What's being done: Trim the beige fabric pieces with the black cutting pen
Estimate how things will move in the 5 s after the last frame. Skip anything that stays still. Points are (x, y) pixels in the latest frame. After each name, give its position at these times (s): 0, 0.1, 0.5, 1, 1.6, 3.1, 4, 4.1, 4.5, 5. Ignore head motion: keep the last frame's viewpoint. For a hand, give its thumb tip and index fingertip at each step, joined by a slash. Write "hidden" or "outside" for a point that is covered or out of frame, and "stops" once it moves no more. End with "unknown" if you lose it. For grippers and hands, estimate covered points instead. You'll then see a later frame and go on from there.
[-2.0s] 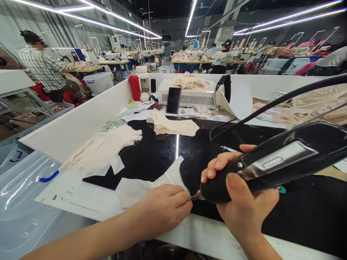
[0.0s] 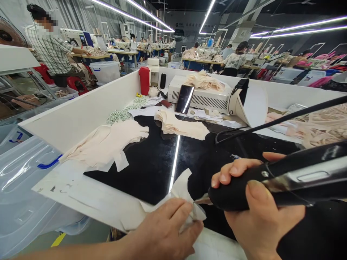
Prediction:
black cutting pen: (287, 181) (290, 187) (303, 189) (295, 190) (281, 174) (289, 178) (265, 157) (265, 155) (276, 148) (301, 144)
beige fabric piece: (178, 196) (178, 197) (188, 204) (187, 204) (186, 201) (184, 215) (185, 211) (186, 210) (183, 209) (182, 211)
left hand: (199, 242)/(201, 218) (201, 246)/(200, 222) (189, 214)/(191, 204) (186, 219)/(190, 206) (186, 220)/(191, 205) (179, 209)/(186, 200) (180, 210)/(185, 201) (179, 210)/(186, 200) (177, 202)/(185, 191) (191, 204)/(191, 197)
right hand: (242, 172)/(264, 155) (249, 180)/(271, 160) (249, 181)/(272, 162) (249, 181)/(275, 163) (233, 166)/(260, 152) (239, 170)/(264, 156) (219, 153)/(246, 142) (220, 152)/(246, 142) (227, 151)/(251, 138) (242, 179)/(253, 162)

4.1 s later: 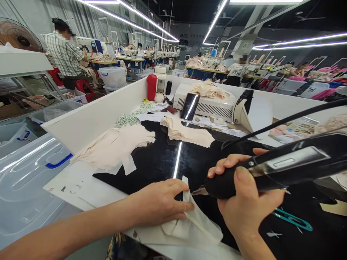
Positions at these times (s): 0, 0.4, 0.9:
black cutting pen: (277, 167) (287, 161) (310, 157)
left hand: (186, 219)/(192, 209) (183, 210)/(191, 199) (197, 213)/(197, 205)
right hand: (232, 162)/(257, 153) (238, 161)/(261, 149) (251, 190)/(261, 173)

